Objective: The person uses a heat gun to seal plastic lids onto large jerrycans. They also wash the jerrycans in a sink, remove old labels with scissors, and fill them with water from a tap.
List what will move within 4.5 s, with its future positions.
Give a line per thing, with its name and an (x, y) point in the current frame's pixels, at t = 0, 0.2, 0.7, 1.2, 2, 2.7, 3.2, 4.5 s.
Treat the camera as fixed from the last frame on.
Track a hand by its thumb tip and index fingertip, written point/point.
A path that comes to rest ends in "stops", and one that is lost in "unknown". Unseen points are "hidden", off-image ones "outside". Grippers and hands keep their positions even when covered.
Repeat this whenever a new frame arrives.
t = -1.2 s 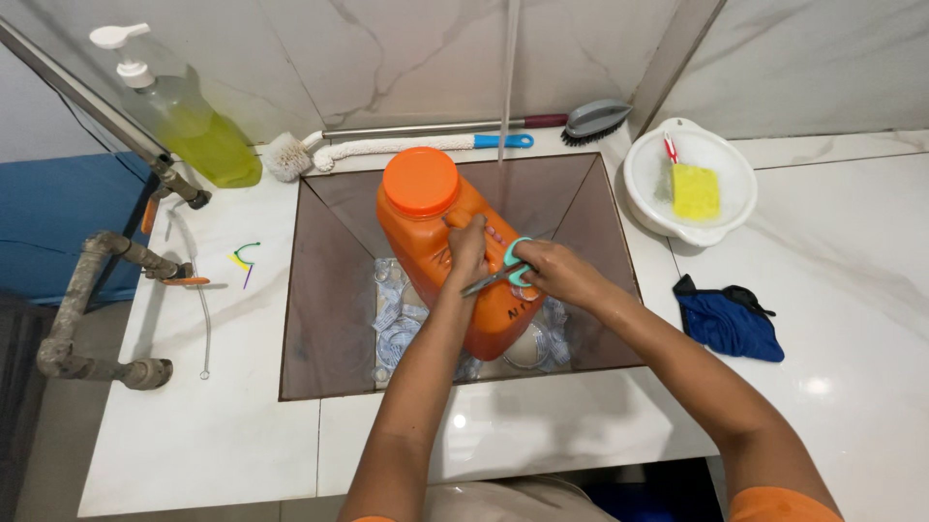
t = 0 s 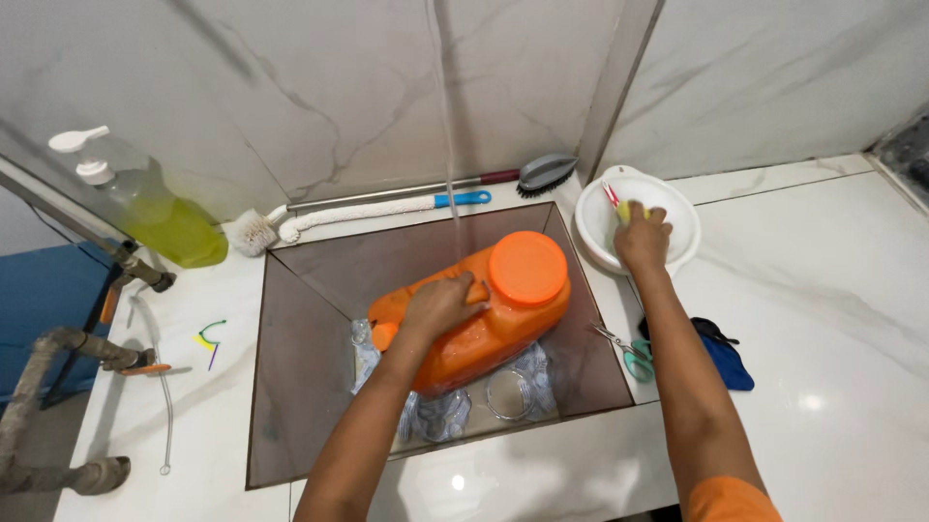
orange jerrycan: (467, 322) (465, 322) (470, 331) (459, 343) (433, 330) (453, 312) (428, 328) (457, 328)
large orange screw lid: (527, 267) (528, 259) (531, 293) (494, 270) (436, 248) (500, 245) (448, 250) (513, 295)
yellow sponge: (627, 213) (547, 234) (502, 246) (530, 271) (633, 239) stops
left hand: (485, 308)/(464, 289) (498, 299)/(476, 290) (491, 320)/(464, 315) (460, 315)/(431, 306) (433, 302)/(413, 296) (450, 239)/(457, 222) (427, 293)/(410, 287) (473, 313)/(457, 294)
right hand: (610, 222)/(625, 192) (535, 257)/(542, 233) (480, 268)/(489, 263) (532, 282)/(543, 268) (454, 208)/(449, 219) (454, 191)/(444, 202) (461, 214)/(462, 226) (511, 338)/(481, 284)

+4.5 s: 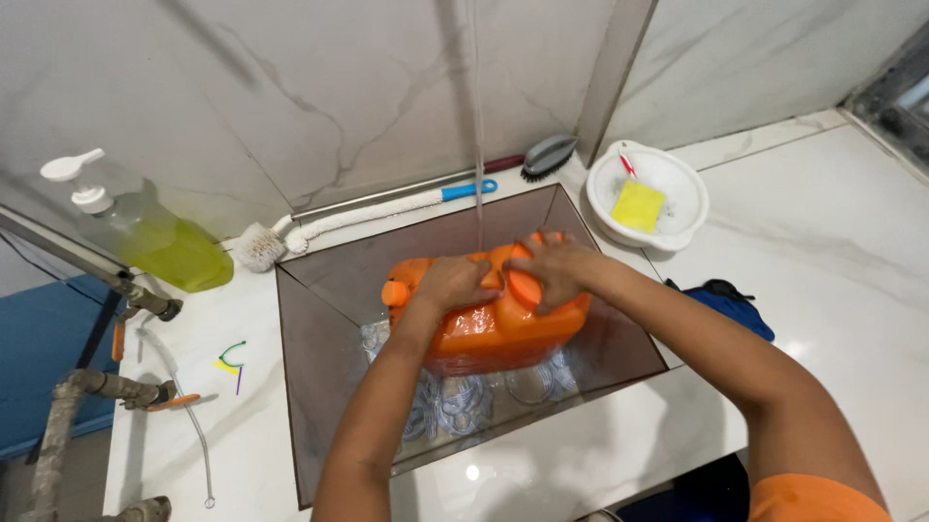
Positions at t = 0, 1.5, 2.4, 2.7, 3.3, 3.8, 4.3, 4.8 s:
orange jerrycan: (486, 312) (544, 359) stops
large orange screw lid: (540, 273) (470, 210) (509, 201) (505, 207) (492, 215) (492, 208) (500, 235) (711, 294)
left hand: (499, 296)/(479, 279) (476, 227)/(465, 209) (474, 183)/(476, 181) (480, 181)/(481, 176) (463, 191)/(468, 186) (442, 196)/(451, 193) (486, 228)/(488, 216) (678, 276)/(692, 246)
right hand: (542, 315)/(504, 267) (450, 190)/(462, 180) (475, 234)/(473, 217) (477, 244)/(493, 200) (476, 253)/(492, 208) (494, 248)/(486, 241) (501, 248)/(498, 247) (722, 382)/(721, 368)

